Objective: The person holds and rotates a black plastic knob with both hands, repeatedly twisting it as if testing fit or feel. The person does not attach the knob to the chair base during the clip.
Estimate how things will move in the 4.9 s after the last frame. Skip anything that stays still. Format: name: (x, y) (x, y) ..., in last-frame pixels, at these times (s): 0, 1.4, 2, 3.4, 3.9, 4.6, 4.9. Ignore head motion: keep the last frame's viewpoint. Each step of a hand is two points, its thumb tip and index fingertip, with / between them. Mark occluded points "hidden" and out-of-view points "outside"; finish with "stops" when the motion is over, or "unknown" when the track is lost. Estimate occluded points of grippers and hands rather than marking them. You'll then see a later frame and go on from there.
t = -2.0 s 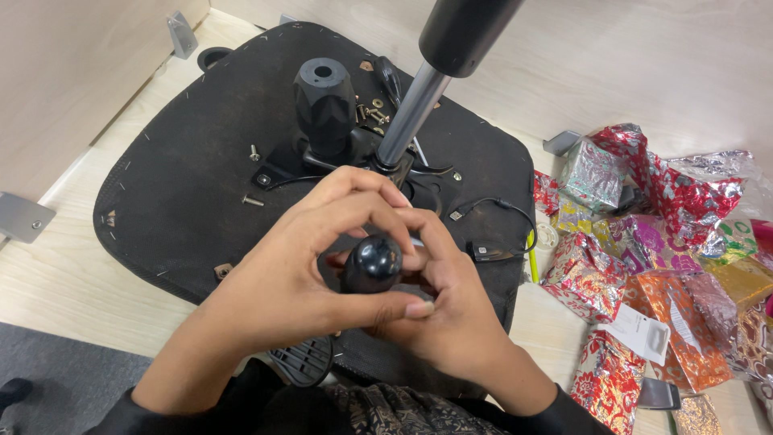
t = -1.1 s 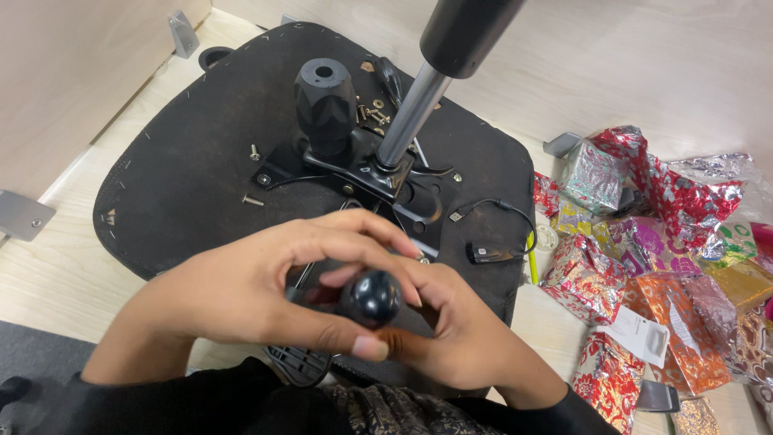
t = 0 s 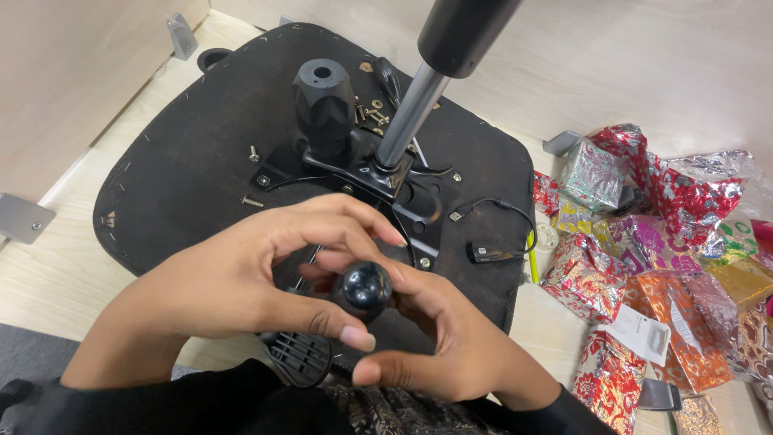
black screwdriver with glossy knob-like handle: (362, 290) (383, 274) (373, 305) (382, 291) (379, 257) (390, 283) (395, 259)
left hand: (353, 348)/(381, 288) (392, 330)/(364, 267) (361, 367)/(412, 298) (383, 346)/(389, 271) (407, 298)/(366, 251) (384, 341)/(409, 270) (421, 289)/(383, 245)
right hand: (357, 384)/(334, 271) (357, 316)/(374, 250) (370, 363)/(339, 293) (371, 340)/(366, 276) (358, 321)/(350, 253) (372, 336)/(343, 276) (373, 310)/(366, 257)

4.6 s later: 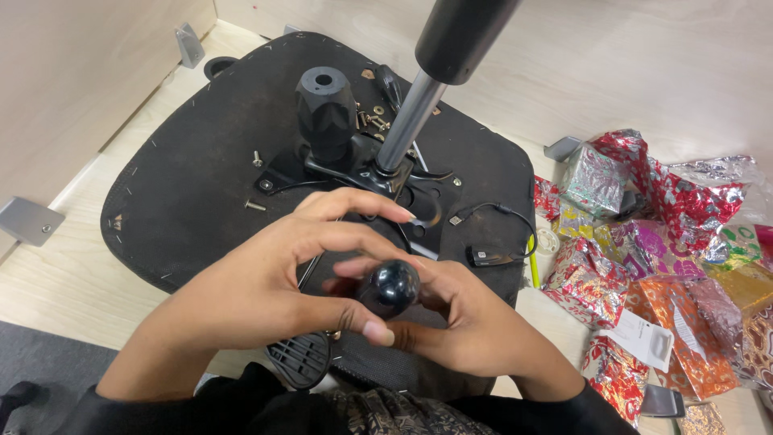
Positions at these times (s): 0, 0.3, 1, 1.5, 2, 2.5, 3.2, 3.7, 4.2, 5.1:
black screwdriver with glossy knob-like handle: (389, 288) (395, 264) (398, 273) (404, 287) (402, 273) (417, 292) (416, 265) (411, 276) (381, 263) (397, 256)
left hand: (383, 344)/(408, 275) (420, 293)/(383, 249) (413, 329)/(396, 265) (412, 339)/(406, 272) (427, 323)/(411, 262) (402, 333)/(447, 276) (428, 310)/(421, 249) (418, 323)/(445, 272) (417, 324)/(399, 260) (429, 303)/(392, 243)
right hand: (371, 339)/(343, 280) (373, 313)/(367, 262) (388, 330)/(373, 261) (392, 337)/(359, 272) (376, 345)/(372, 268) (390, 343)/(357, 277) (389, 307)/(399, 261) (384, 340)/(374, 300) (397, 316)/(390, 259) (377, 308)/(376, 260)

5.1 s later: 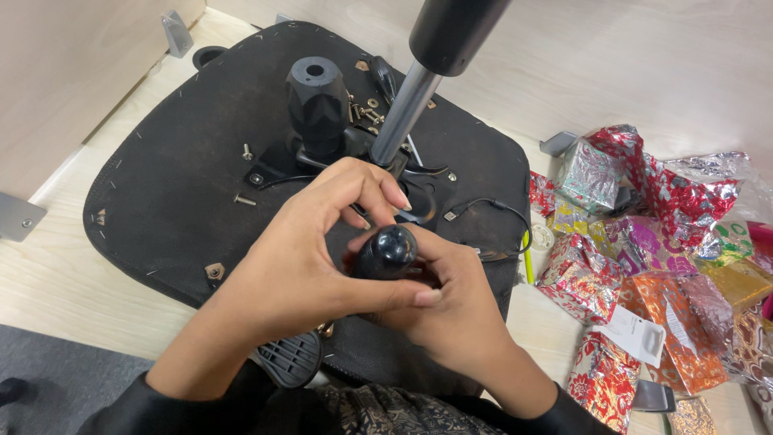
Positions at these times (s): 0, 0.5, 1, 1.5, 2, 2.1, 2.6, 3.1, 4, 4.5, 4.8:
black screwdriver with glossy knob-like handle: (388, 253) (384, 277) (382, 287) (389, 269) (402, 284) (403, 285) (408, 278) (405, 285) (381, 257) (404, 276) (402, 312)
left hand: (421, 301)/(382, 240) (384, 335)/(390, 277) (371, 350)/(409, 284) (415, 322)/(378, 258) (397, 301)/(437, 264) (390, 314)/(420, 271) (407, 318)/(425, 259) (413, 340)/(403, 273) (410, 305)/(381, 245) (414, 312)/(439, 266) (384, 348)/(424, 298)
right hand: (368, 306)/(366, 258) (358, 341)/(346, 273) (373, 339)/(346, 276) (360, 319)/(355, 272) (359, 334)/(335, 267) (358, 338)/(334, 265) (370, 339)/(360, 305) (367, 345)/(350, 285) (352, 332)/(356, 249) (375, 330)/(362, 270) (370, 365)/(330, 307)

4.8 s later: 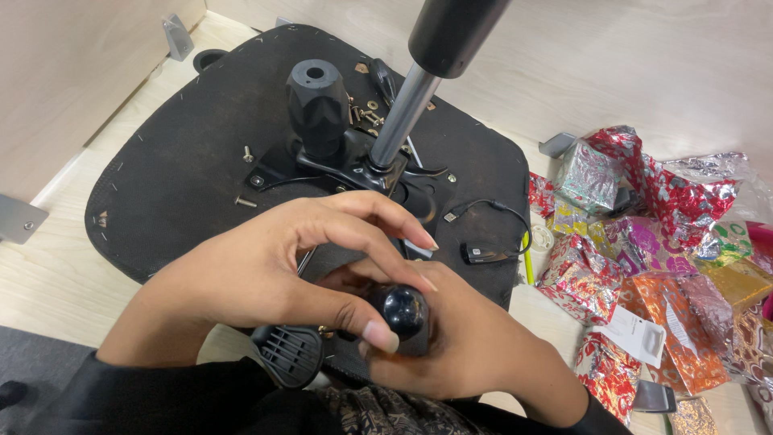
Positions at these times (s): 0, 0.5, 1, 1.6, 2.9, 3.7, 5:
black screwdriver with glossy knob-like handle: (397, 309) (391, 274) (387, 305) (397, 292) (373, 293) (378, 287) (377, 327)
left hand: (379, 345)/(419, 296) (378, 311)/(394, 258) (366, 354)/(416, 294) (385, 338)/(399, 281) (364, 352)/(412, 291) (369, 347)/(373, 285) (371, 405)/(411, 347)
right hand: (366, 363)/(326, 305) (370, 314)/(373, 253) (392, 356)/(357, 289) (366, 345)/(367, 279) (374, 346)/(347, 273) (371, 334)/(404, 230) (373, 371)/(337, 316)

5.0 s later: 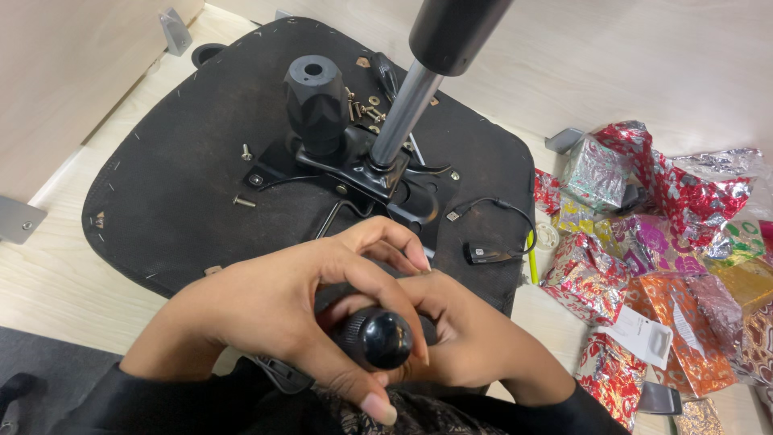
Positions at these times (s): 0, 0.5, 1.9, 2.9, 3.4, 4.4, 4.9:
black screwdriver with glossy knob-like handle: (377, 337) (380, 272) (395, 299) (390, 289) (377, 300) (395, 297) (384, 297)
left hand: (369, 423)/(412, 361) (399, 322)/(364, 265) (388, 362)/(397, 293) (405, 364)/(405, 281) (384, 363)/(393, 295) (412, 352)/(398, 284) (387, 367)/(428, 300)
right hand: (373, 383)/(337, 324) (341, 343)/(358, 265) (372, 348)/(345, 289) (376, 338)/(375, 277) (354, 362)/(349, 295) (362, 351)/(371, 286) (366, 351)/(337, 285)

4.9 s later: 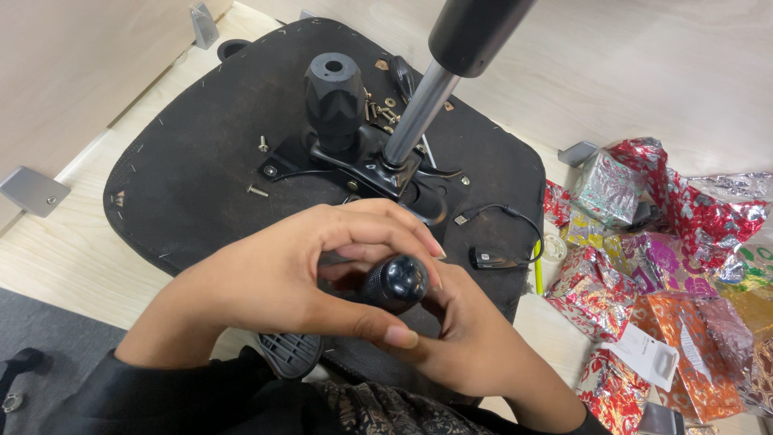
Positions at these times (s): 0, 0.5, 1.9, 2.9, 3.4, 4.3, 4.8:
black screwdriver with glossy knob-like handle: (395, 283) (398, 274) (389, 288) (402, 281) (400, 308) (399, 297) (395, 282)
left hand: (395, 348)/(438, 287) (404, 328)/(396, 262) (380, 341)/(404, 283) (399, 327)/(416, 257) (384, 361)/(425, 297) (381, 352)/(419, 283) (393, 340)/(405, 265)
right hand: (373, 336)/(348, 270) (353, 341)/(356, 295) (355, 339)/(341, 269) (360, 322)/(378, 271) (368, 360)/(341, 301) (372, 341)/(356, 292) (364, 328)/(362, 274)

